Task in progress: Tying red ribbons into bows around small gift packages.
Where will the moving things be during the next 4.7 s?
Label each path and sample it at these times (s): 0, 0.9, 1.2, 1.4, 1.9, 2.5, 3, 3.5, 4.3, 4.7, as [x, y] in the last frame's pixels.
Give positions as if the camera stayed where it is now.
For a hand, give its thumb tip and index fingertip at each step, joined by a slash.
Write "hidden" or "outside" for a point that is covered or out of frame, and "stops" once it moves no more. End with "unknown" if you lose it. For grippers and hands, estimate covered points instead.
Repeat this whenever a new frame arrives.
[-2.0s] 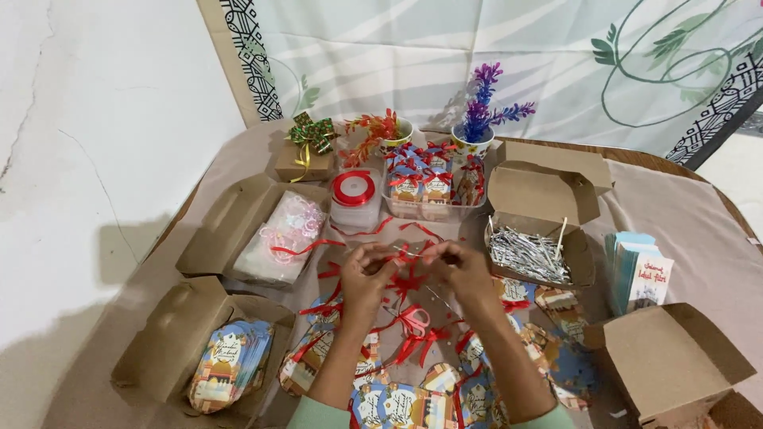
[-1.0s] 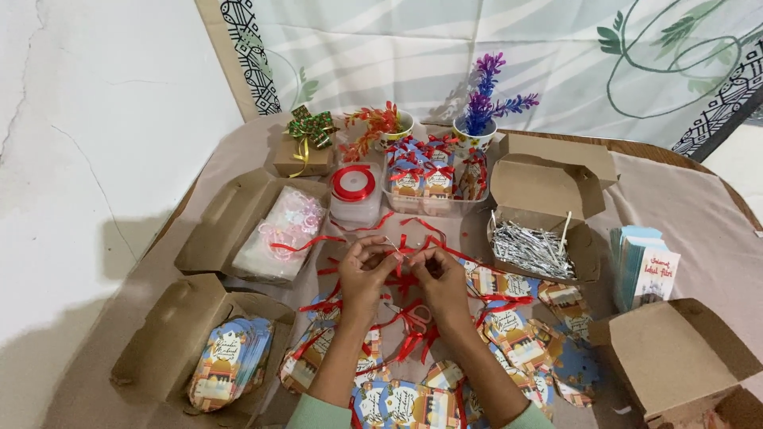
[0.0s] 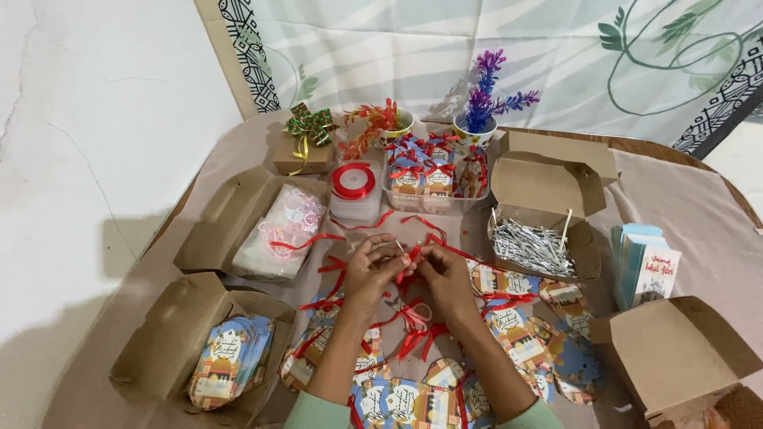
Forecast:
left hand: [409, 260]/[394, 238] [409, 267]/[401, 256] [408, 268]/[401, 257] [406, 269]/[398, 260] [409, 269]/[400, 253] [415, 269]/[406, 250] [411, 264]/[401, 246] [415, 267]/[405, 250] stops

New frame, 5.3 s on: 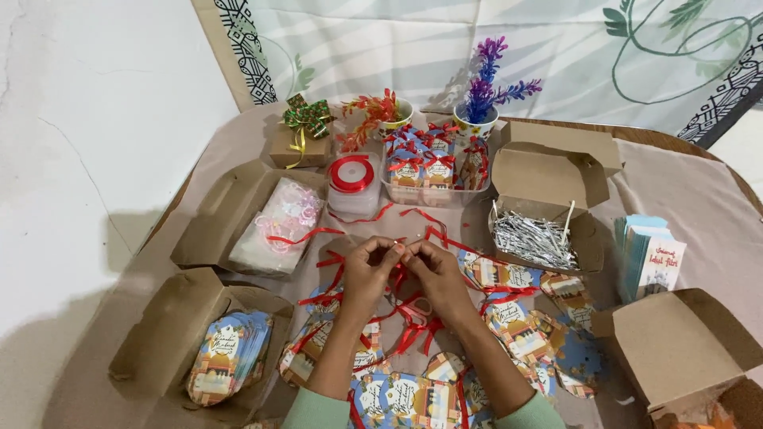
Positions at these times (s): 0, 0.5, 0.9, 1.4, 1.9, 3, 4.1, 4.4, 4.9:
silver twist tie: [402, 242] [411, 240] [462, 225] [441, 230] [420, 242] [419, 240] [446, 233] [441, 229] [412, 239]
small blue printed gift package: hidden hidden hidden hidden hidden hidden [423, 266] [396, 234] [403, 239]
left hand: [403, 248]/[402, 253] [400, 238]/[400, 240] [394, 256]/[396, 252] [413, 269]/[412, 260] [408, 264]/[408, 258] [413, 259]/[412, 249] [411, 275]/[408, 260] [390, 241]/[387, 240] [405, 248]/[399, 237]
right hand: [404, 258]/[399, 265] [418, 250]/[413, 252] [464, 234]/[458, 235] [438, 239]/[435, 238] [421, 250]/[418, 254] [422, 252]/[417, 253] [444, 241]/[439, 245] [441, 241]/[435, 245] [413, 249]/[407, 252]

